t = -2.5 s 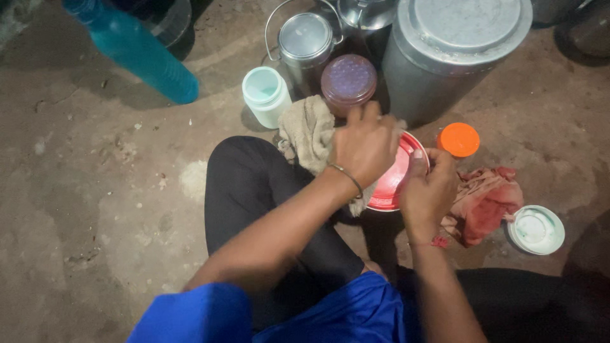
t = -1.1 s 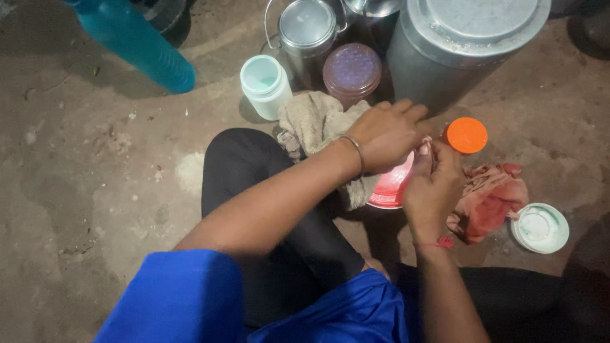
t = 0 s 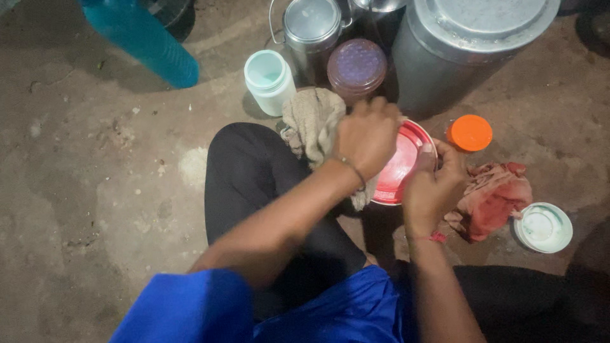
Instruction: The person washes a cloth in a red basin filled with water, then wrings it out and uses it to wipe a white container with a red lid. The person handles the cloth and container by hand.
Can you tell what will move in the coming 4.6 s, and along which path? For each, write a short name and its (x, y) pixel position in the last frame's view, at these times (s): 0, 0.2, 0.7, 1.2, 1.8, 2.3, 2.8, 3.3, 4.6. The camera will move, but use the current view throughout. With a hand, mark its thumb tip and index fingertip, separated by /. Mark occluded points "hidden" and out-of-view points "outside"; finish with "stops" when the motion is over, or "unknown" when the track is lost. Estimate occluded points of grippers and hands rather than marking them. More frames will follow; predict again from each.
white container with red lid: (400, 167) (396, 164) (396, 176) (396, 188) (400, 171) (407, 170) (421, 177) (415, 189) (427, 201)
beige cloth: (316, 129) (312, 128) (313, 124) (320, 123) (315, 130) (321, 127) (320, 127) (323, 131) (337, 142)
left hand: (396, 124)/(392, 121) (383, 131)/(381, 124) (402, 135)/(404, 128) (417, 149)/(425, 137) (382, 149)/(374, 130) (371, 124)/(367, 128) (420, 88)/(415, 77) (431, 124)/(419, 110) (415, 142)/(415, 125)
right hand: (428, 148)/(431, 145) (424, 148)/(429, 148) (434, 145)/(437, 140) (432, 143)/(433, 137) (436, 145)/(436, 140) (449, 150)/(455, 141) (384, 205)/(391, 137) (450, 156)/(470, 135) (462, 162)/(503, 157)

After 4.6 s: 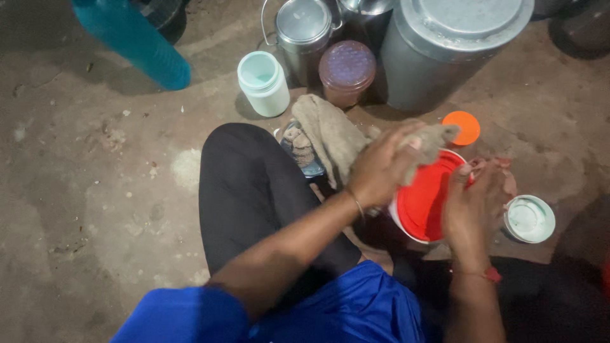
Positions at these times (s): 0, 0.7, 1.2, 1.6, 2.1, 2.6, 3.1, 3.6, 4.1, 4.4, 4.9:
white container with red lid: (425, 200) (424, 221) (443, 235) (422, 219) (440, 238) (427, 234) (436, 246) (415, 229) (436, 168) (433, 177) (426, 196)
beige cloth: (338, 143) (366, 161) (389, 166) (357, 160) (368, 170) (361, 168) (372, 190) (354, 174) (367, 177) (365, 172) (357, 156)
left hand: (413, 142)/(412, 127) (437, 172)/(429, 147) (447, 215)/(440, 176) (459, 171)/(455, 154) (445, 213)/(432, 181) (457, 182)/(448, 169) (432, 238)/(413, 200) (446, 184)/(451, 176) (430, 220)/(404, 182) (430, 204)/(413, 166) (428, 153)/(425, 133)
right hand: (458, 162)/(497, 157) (447, 184)/(490, 158) (478, 185)/(512, 167) (448, 191)/(497, 166) (473, 188)/(485, 169) (451, 208)/(481, 185) (461, 211)/(476, 188) (442, 205)/(474, 180) (427, 186)/(442, 157) (433, 201)/(434, 183) (440, 187)/(470, 151)

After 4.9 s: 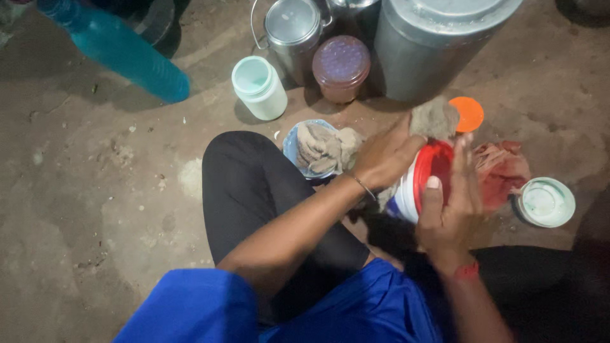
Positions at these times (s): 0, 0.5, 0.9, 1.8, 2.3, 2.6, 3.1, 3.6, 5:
white container with red lid: (419, 187) (423, 182) (412, 189) (415, 211) (458, 229) (439, 228) (430, 217) (439, 220) (437, 216)
beige cloth: (351, 152) (368, 153) (354, 149) (355, 163) (367, 184) (358, 178) (347, 176) (388, 193) (348, 170)
left hand: (421, 143)/(417, 123) (405, 174)/(393, 146) (414, 127)/(407, 119) (416, 153)/(407, 143) (449, 201)/(428, 169) (439, 177)/(424, 170) (416, 171)/(409, 168) (419, 201)/(406, 186) (413, 209)/(436, 187)
right hand: (432, 176)/(460, 137) (419, 163)/(451, 121) (421, 168)/(441, 133) (428, 180)/(437, 158) (465, 203)/(461, 197) (454, 204)/(457, 189) (432, 232)/(459, 190) (436, 233)/(457, 187) (419, 242)/(446, 194)

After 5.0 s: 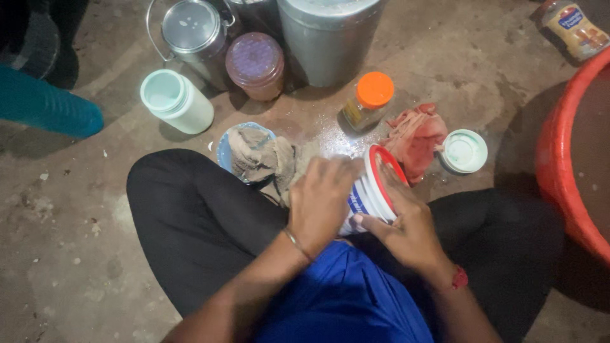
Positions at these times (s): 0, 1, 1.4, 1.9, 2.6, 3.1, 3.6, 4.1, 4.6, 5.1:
white container with red lid: (372, 192) (350, 173) (361, 160) (343, 156) (382, 155) (390, 151) (385, 145) (380, 131) (353, 143) (362, 144)
beige cloth: (278, 164) (265, 159) (284, 146) (267, 150) (274, 160) (279, 161) (287, 163) (298, 157) (277, 155) (277, 126)
left hand: (347, 190)/(363, 165) (322, 161)/(343, 136) (326, 179)/(342, 152) (307, 187)/(320, 159) (332, 151)/(348, 128) (338, 170)/(355, 137) (357, 137)/(369, 103) (366, 186)/(377, 147) (259, 137)/(267, 117) (222, 104)/(227, 62)
right hand: (360, 221)/(376, 169) (358, 211)/(363, 137) (347, 193)/(363, 125) (332, 193)/(343, 126) (356, 210)/(346, 145) (367, 183)/(378, 124) (374, 185)/(389, 117) (373, 159)/(397, 106) (333, 181)/(363, 114) (331, 171)/(329, 139)

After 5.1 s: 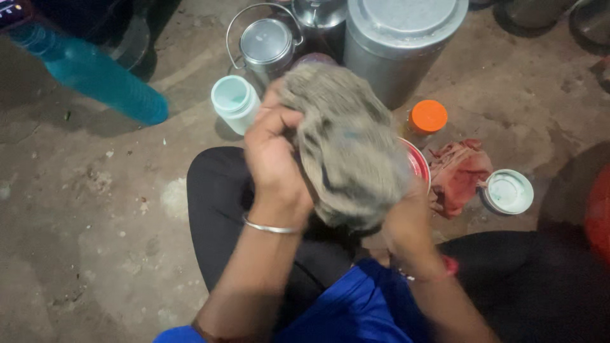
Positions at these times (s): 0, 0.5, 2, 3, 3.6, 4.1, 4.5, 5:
white container with red lid: (414, 167) (384, 199) (399, 166) (407, 172) (411, 202) (413, 213) (408, 206) (394, 213)
beige cloth: (345, 143) (354, 150) (335, 158) (370, 162) (357, 161) (369, 159) (359, 159) (355, 160)
left hand: (300, 120)/(307, 83) (339, 174)/(331, 161) (401, 220)/(392, 187) (411, 219)/(406, 190) (423, 184)/(424, 151) (421, 216)/(442, 179) (435, 187)/(431, 139) (424, 193)/(416, 136)
right hand: (380, 189)/(380, 159) (394, 183)/(394, 144) (440, 149)/(417, 146) (450, 176)/(427, 169) (459, 162)/(415, 150) (489, 165)/(430, 143) (481, 186)/(438, 160) (472, 177)/(437, 148)

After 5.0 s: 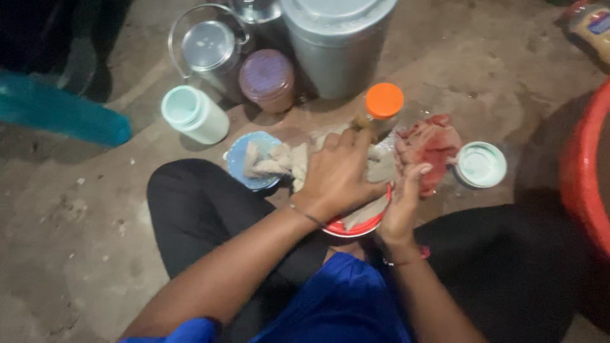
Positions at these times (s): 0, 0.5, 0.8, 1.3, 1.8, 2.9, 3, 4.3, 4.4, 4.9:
white container with red lid: (357, 212) (355, 196) (343, 188) (347, 192) (367, 192) (315, 207) (329, 201) (386, 186) (388, 185) (371, 178)
beige cloth: (310, 162) (308, 156) (295, 110) (274, 143) (305, 167) (256, 189) (254, 171) (306, 160) (307, 160) (277, 165)
left hand: (383, 189)/(370, 131) (373, 158)/(357, 116) (292, 117)/(266, 85) (314, 186)/(303, 157) (354, 235)/(374, 212) (290, 151)/(275, 155) (280, 125)/(273, 138) (381, 151)/(378, 130) (379, 154)/(373, 132) (348, 192)/(335, 164)
right hand: (428, 168)/(397, 140) (417, 164)/(391, 145) (422, 164)/(391, 147) (421, 162)/(389, 147) (428, 168)/(389, 153) (327, 183)/(328, 169) (345, 171)/(342, 164) (354, 201)/(408, 142) (360, 197)/(407, 139) (358, 178)/(387, 152)

